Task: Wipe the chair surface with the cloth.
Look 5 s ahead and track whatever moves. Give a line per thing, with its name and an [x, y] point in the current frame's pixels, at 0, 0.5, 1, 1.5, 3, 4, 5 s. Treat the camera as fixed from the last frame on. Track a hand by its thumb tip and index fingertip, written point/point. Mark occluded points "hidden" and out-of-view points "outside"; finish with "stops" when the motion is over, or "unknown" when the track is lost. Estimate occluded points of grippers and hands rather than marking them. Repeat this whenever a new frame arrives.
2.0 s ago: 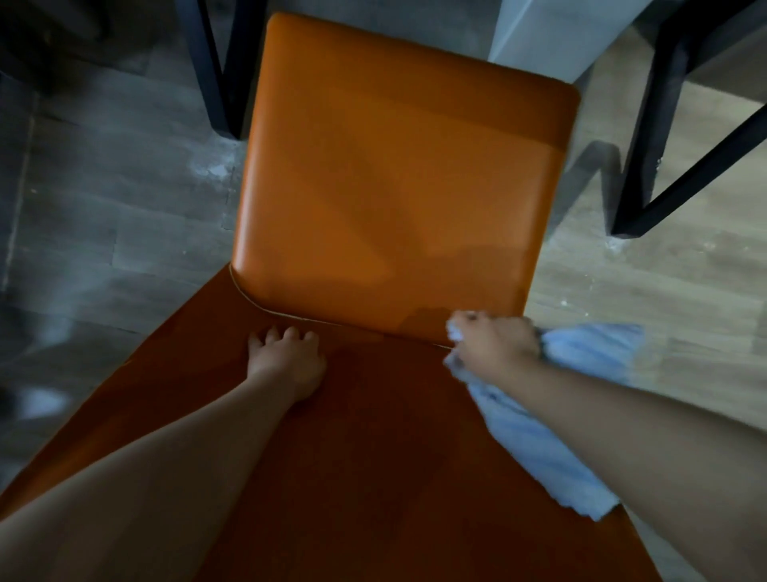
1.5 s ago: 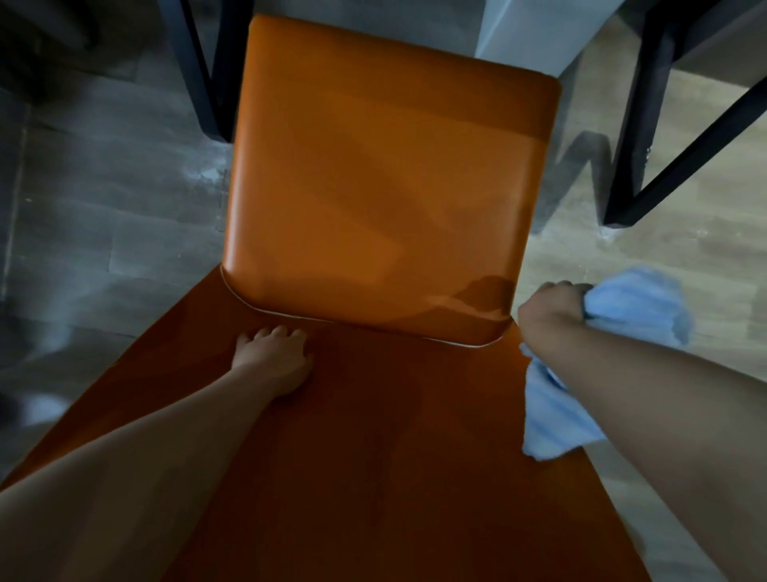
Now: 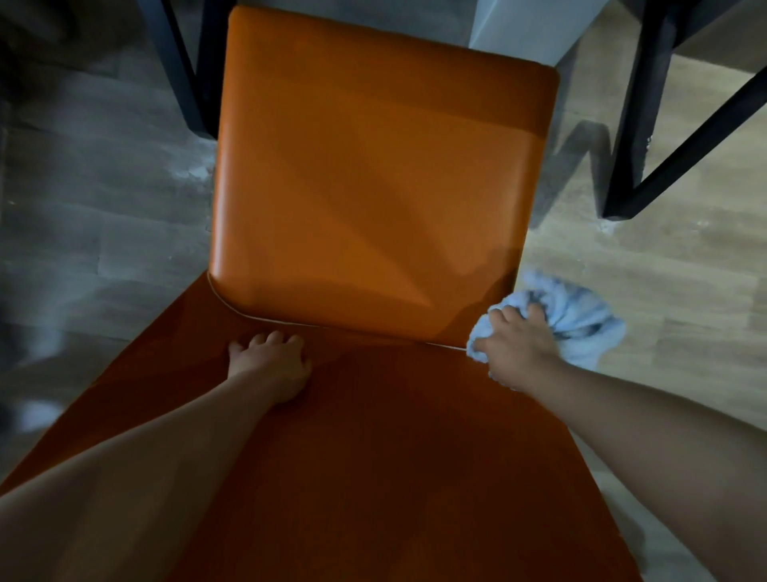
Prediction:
light blue cloth: [557, 322] [614, 317] [517, 341] [404, 351] [318, 347] [173, 255] [307, 331]
left hand: [312, 352]/[300, 339] [312, 353]/[300, 335] [270, 330]/[263, 321] [209, 295]/[204, 290] [172, 314]/[196, 303] [170, 318]/[192, 306] [169, 299]/[191, 298]
right hand: [483, 360]/[467, 335] [514, 336]/[526, 307] [424, 339]/[416, 350] [314, 372]/[307, 338] [264, 320]/[278, 334] [164, 193]/[149, 200] [262, 278]/[276, 291]

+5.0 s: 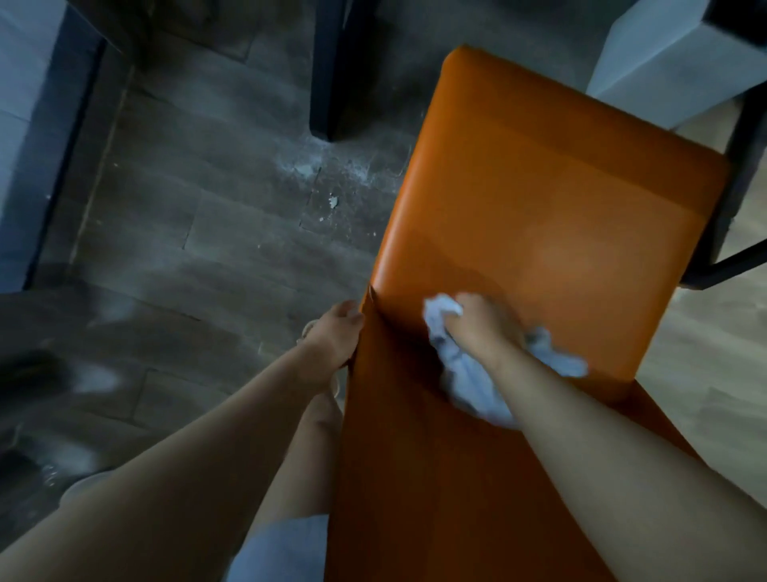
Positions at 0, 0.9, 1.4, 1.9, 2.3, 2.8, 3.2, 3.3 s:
light blue cloth: [482, 366] [426, 357] [417, 370] [443, 384] [599, 423] [645, 433] [708, 437] [684, 444]
left hand: [361, 313]/[366, 313] [334, 302]/[344, 310] [368, 316]/[378, 321] [380, 321]/[384, 304] [391, 356]/[397, 345] [419, 363]/[420, 328] [413, 354]/[420, 331] [415, 358]/[424, 335]
right hand: [440, 306]/[449, 320] [404, 308]/[398, 307] [394, 321]/[398, 297] [375, 358]/[366, 342] [511, 381]/[529, 396] [567, 395]/[563, 393] [611, 390]/[617, 420] [584, 411]/[581, 411]

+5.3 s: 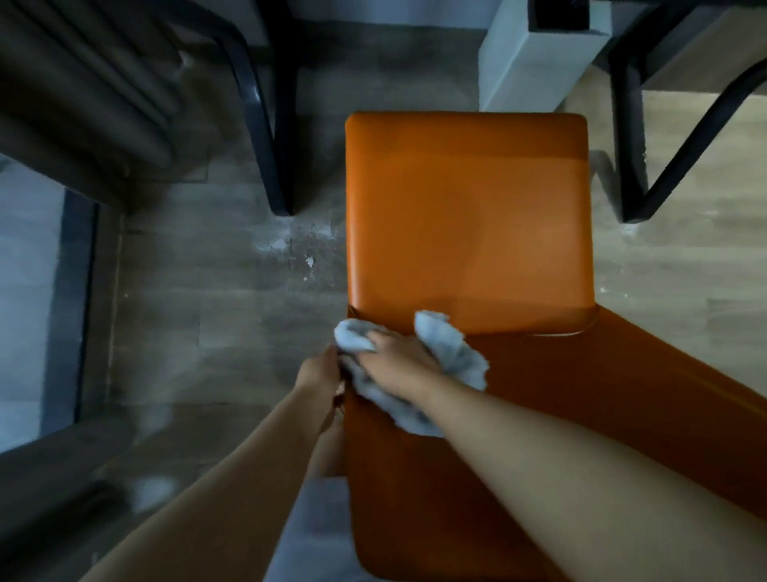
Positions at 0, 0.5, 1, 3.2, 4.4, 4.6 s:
light blue cloth: [413, 370] [426, 381] [476, 393] [503, 420] [570, 467] [574, 422]
right hand: [359, 359]/[352, 369] [362, 365]/[361, 361] [404, 385]/[404, 376] [410, 421]/[405, 411] [479, 526]/[436, 566] [478, 437]/[464, 413]

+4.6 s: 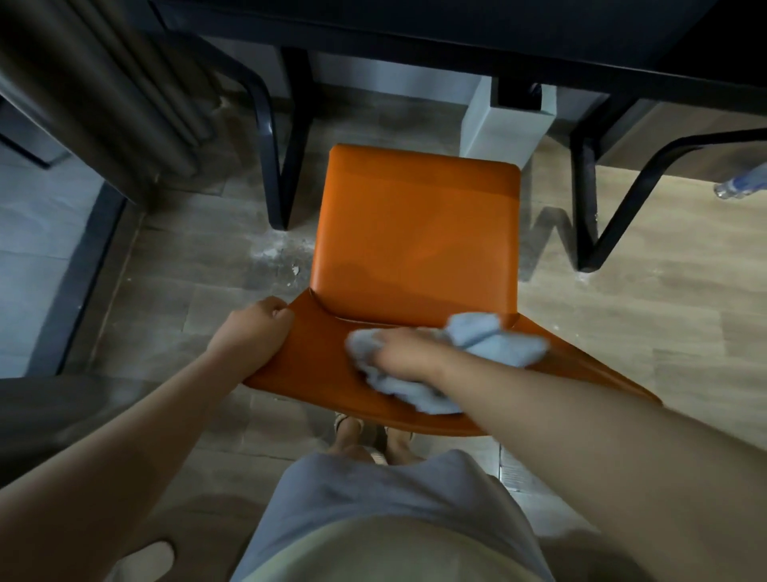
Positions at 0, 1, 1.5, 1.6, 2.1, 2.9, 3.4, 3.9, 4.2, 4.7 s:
light blue cloth: [446, 358] [356, 349] [477, 360] [521, 357] [593, 352] [572, 372] [554, 378] [497, 379] [407, 387] [508, 402]
left hand: [284, 302]/[289, 302] [284, 289]/[293, 311] [284, 301]/[295, 322] [292, 311]/[292, 330] [312, 342]/[313, 358] [310, 335]/[322, 329] [291, 316]/[313, 315] [284, 300]/[295, 301] [293, 300]/[311, 305] [327, 320]/[335, 329]
right hand: [368, 356]/[368, 349] [278, 343]/[281, 332] [399, 360]/[408, 363] [426, 368]/[433, 368] [490, 367]/[496, 362] [467, 366]/[472, 378] [442, 380]/[463, 396] [393, 375]/[392, 366] [326, 375]/[330, 363] [405, 388]/[405, 375]

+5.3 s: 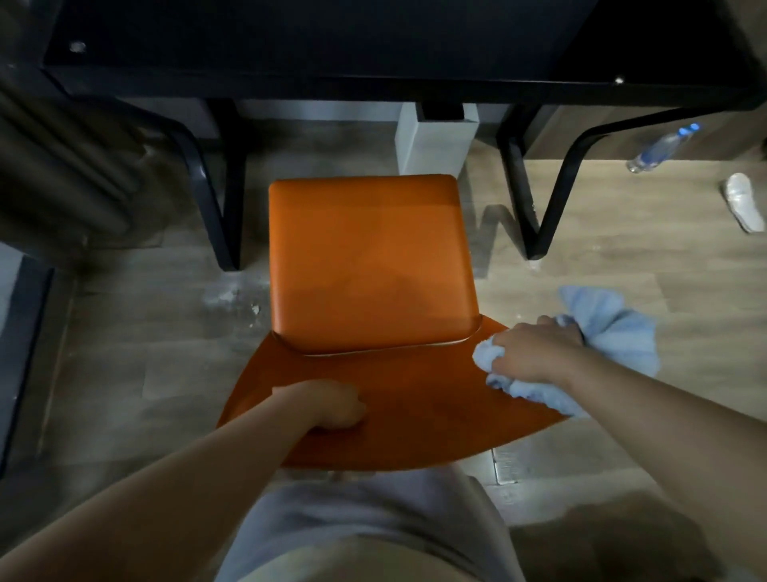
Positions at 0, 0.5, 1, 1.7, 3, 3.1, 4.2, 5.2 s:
light blue cloth: [581, 348] [542, 331] [514, 339] [547, 365] [603, 408] [608, 412] [510, 390] [388, 415]
left hand: [363, 402]/[350, 398] [409, 369]/[387, 365] [406, 355]/[386, 349] [408, 355]/[391, 351] [434, 382]/[423, 376] [436, 383]/[425, 378] [310, 391]/[309, 412] [217, 390]/[256, 386]
right hand: [501, 362]/[506, 368] [498, 310]/[501, 318] [488, 324]/[494, 323] [506, 336]/[507, 328] unknown

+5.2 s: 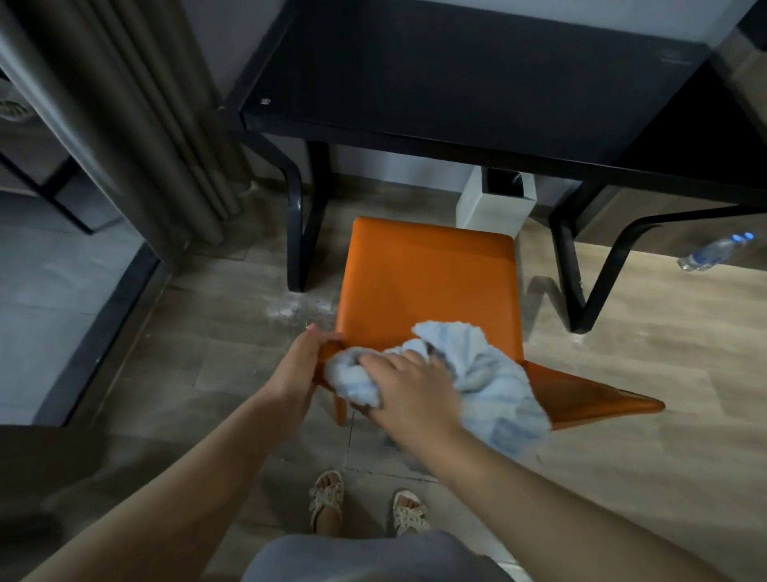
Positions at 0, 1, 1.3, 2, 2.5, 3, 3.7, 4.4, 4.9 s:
light blue cloth: [455, 382] [288, 300] [281, 295] [320, 378] [316, 383] [316, 379] [297, 368] [304, 358] [309, 357]
left hand: [327, 334]/[353, 339] [301, 282]/[278, 245] [283, 262]/[255, 244] [348, 339]/[331, 339] [342, 343]/[326, 344] [339, 338]/[331, 341] [326, 330]/[329, 330] [313, 316]/[300, 313] [321, 313]/[307, 313]
right hand: [359, 411]/[360, 368] [340, 236]/[285, 252] [357, 242]/[332, 257] [360, 342]/[360, 350] [367, 340]/[365, 343] [364, 346]/[370, 341] [363, 353]/[369, 340] stops

